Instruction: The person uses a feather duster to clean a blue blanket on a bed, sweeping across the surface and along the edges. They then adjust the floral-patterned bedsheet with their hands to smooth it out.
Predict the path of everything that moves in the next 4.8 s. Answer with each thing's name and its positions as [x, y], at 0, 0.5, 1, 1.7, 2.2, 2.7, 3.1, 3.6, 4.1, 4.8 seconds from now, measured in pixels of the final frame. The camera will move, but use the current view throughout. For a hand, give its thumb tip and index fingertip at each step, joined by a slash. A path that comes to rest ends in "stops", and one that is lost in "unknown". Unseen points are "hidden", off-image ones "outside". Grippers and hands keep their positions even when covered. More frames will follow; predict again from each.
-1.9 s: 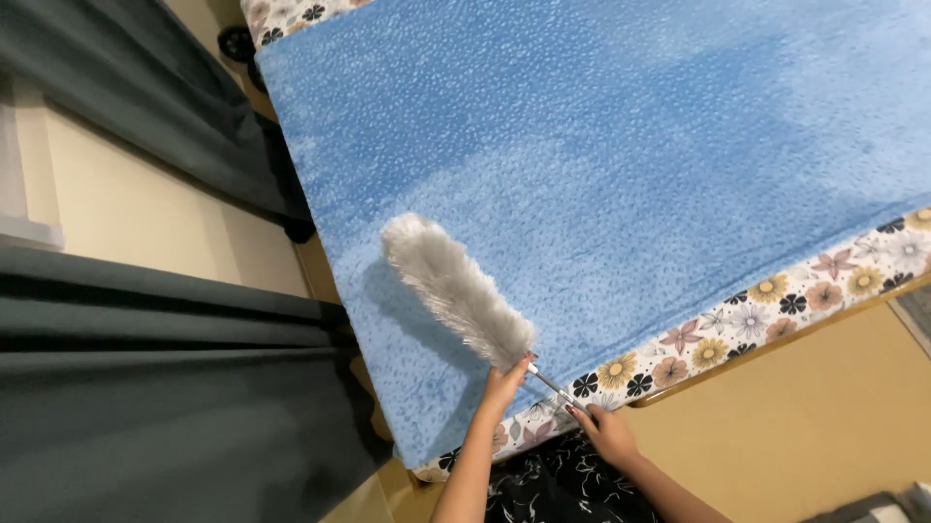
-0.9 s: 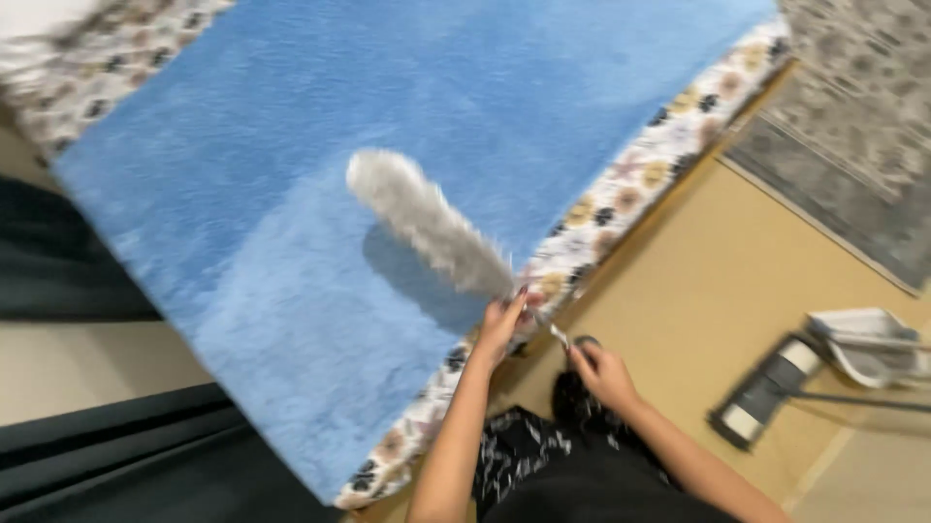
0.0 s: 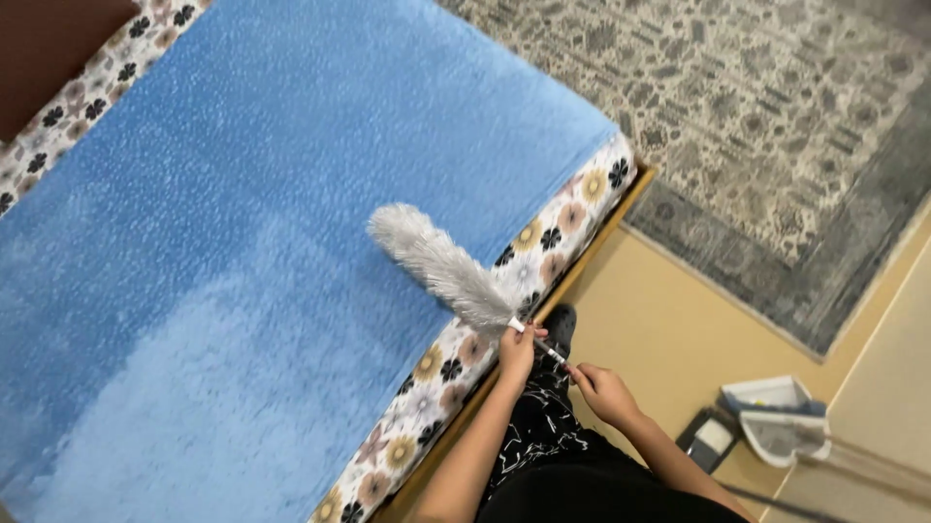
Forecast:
gray feather duster: [473, 293] [535, 234] [617, 163] [516, 1] outside outside outside outside outside outside
left hand: [531, 322]/[537, 322] [600, 236]/[603, 239] [672, 137]/[671, 136] outside outside outside outside outside outside outside
right hand: [573, 366]/[574, 376] [662, 253]/[659, 257] [751, 113]/[748, 118] outside outside outside outside outside outside outside

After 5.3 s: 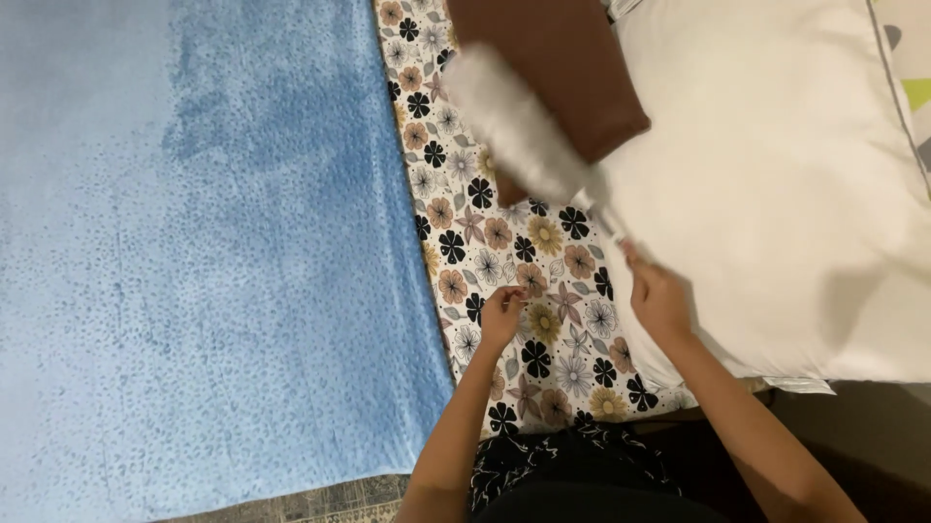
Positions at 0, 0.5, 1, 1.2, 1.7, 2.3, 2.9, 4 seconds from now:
gray feather duster: [550, 163] [514, 195] [516, 99] [479, 129] [470, 165] [540, 316] [518, 394] [462, 484]
left hand: [517, 299]/[521, 291] [529, 280]/[538, 274] [524, 270]/[531, 265] [522, 270]/[528, 265] [501, 320]/[488, 301] [508, 428]/[515, 407] [431, 516]/[425, 471] outside/[399, 495]
right hand: [639, 270]/[627, 261] [600, 276]/[587, 251] [578, 206]/[561, 170] [571, 187]/[554, 170] [554, 241]/[538, 216] [612, 412]/[612, 420] [558, 498]/[567, 510] outside

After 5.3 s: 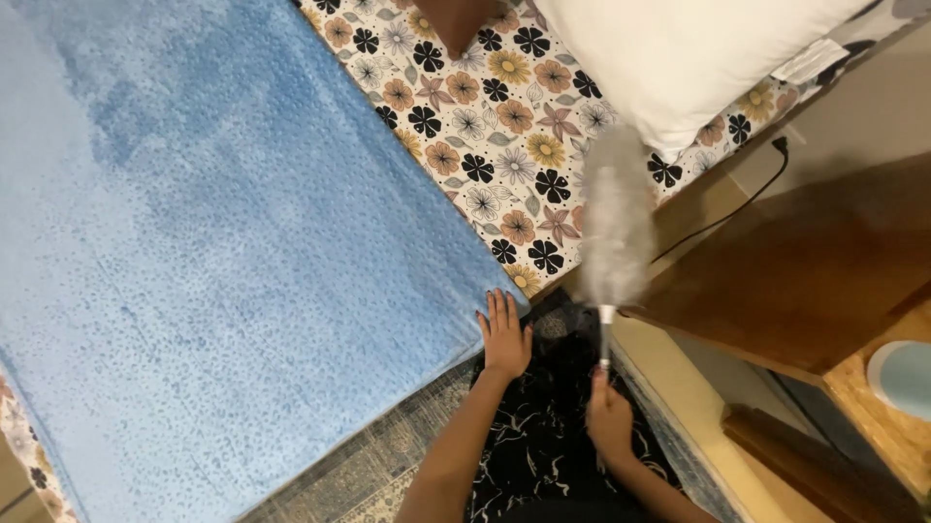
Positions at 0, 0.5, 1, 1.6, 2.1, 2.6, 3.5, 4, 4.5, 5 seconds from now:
gray feather duster: [612, 261] [473, 176] [640, 286] [615, 242] [435, 270] [423, 293] [727, 301] outside outside outside
left hand: [531, 328]/[506, 295] [524, 327]/[509, 294] [527, 323]/[507, 299] [538, 353]/[537, 342] [476, 330]/[497, 314] [496, 336]/[508, 331] [690, 421]/[696, 421] outside outside outside
right hand: [604, 377]/[597, 409] [546, 262]/[549, 263] [622, 396]/[606, 416] [580, 385]/[572, 402] [543, 367]/[533, 375] [536, 380]/[528, 386] [629, 458]/[621, 445] outside outside outside

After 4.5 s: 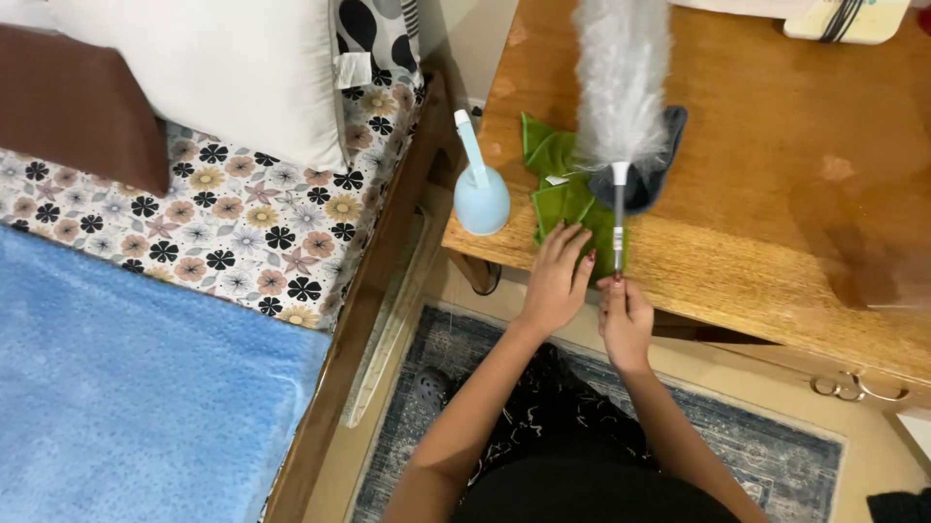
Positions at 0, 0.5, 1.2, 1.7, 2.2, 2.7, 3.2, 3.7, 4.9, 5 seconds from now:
blue fleece blanket: [95, 421] [95, 421] [95, 421] [95, 421] [95, 421] [95, 421] [61, 489] [79, 499] [71, 498] [53, 513]
left hand: [590, 260]/[588, 233] [586, 254]/[594, 228] [379, 411]/[369, 394] outside outside outside outside outside outside outside
right hand: [616, 280]/[600, 288] [597, 277]/[624, 251] [384, 415]/[371, 392] outside outside outside outside outside outside outside

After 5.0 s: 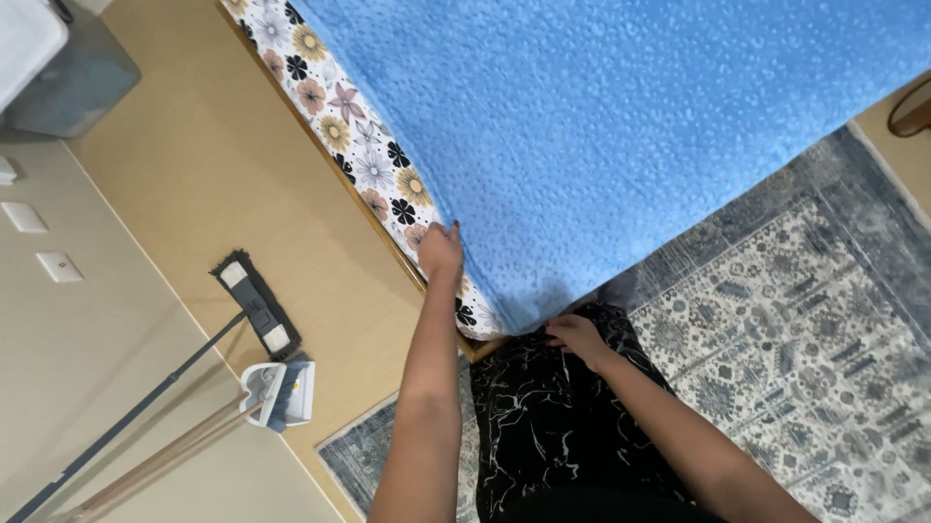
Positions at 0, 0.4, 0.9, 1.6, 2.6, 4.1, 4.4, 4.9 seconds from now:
blue fleece blanket: [604, 65] [586, 17] [586, 17] [586, 17] [586, 17] outside outside outside
left hand: [456, 229]/[446, 241] [425, 283]/[422, 290] [430, 343]/[430, 341] [294, 271]/[302, 267] [242, 1]/[248, 6] [196, 14]/[210, 20] [252, 19]/[261, 28] [341, 68]/[338, 74]
right hand: [549, 324]/[547, 324] [581, 327]/[577, 326] [549, 349]/[544, 340] [496, 266]/[495, 266] [357, 110]/[352, 113] [388, 200]/[390, 199] [443, 211]/[451, 210] [521, 263]/[510, 265]

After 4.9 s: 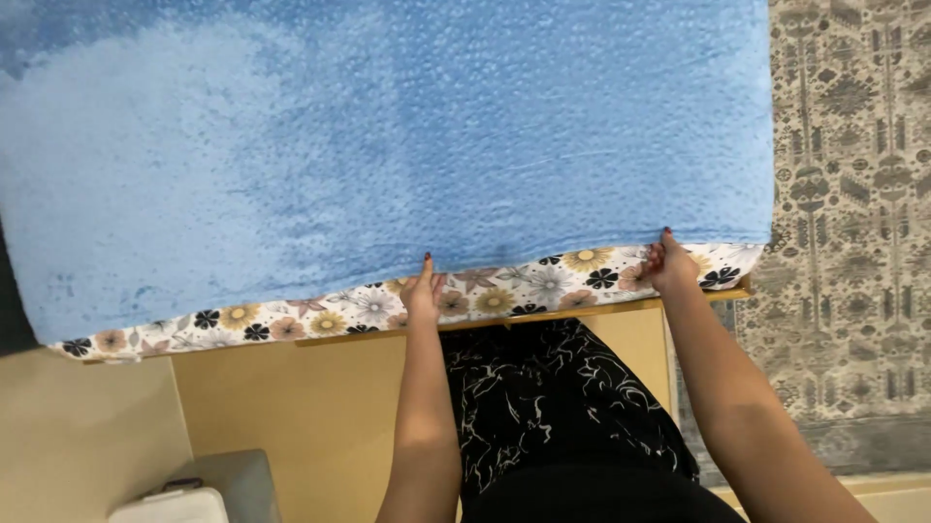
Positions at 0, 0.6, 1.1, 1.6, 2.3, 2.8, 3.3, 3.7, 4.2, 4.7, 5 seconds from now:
blue fleece blanket: [378, 65] [392, 81] [367, 96] [378, 78] [324, 66] [334, 69] [319, 65] stops
left hand: [429, 261]/[427, 267] [480, 262]/[487, 271] [505, 302]/[506, 301] [357, 250]/[367, 259] [282, 277]/[291, 276] [257, 290]/[268, 295] [238, 295]/[246, 298] [280, 251]/[250, 228] [246, 299]/[219, 281] [274, 222]/[252, 194] [187, 275]/[160, 268]
right hand: [665, 230]/[661, 239] [710, 259]/[704, 257] [688, 274]/[681, 277] [533, 239]/[538, 246] [427, 232]/[426, 234] [413, 249]/[409, 249] [417, 243]/[424, 252] [336, 247]/[337, 217] [377, 197]/[383, 168] [275, 229]/[270, 196] [320, 229]/[315, 199]

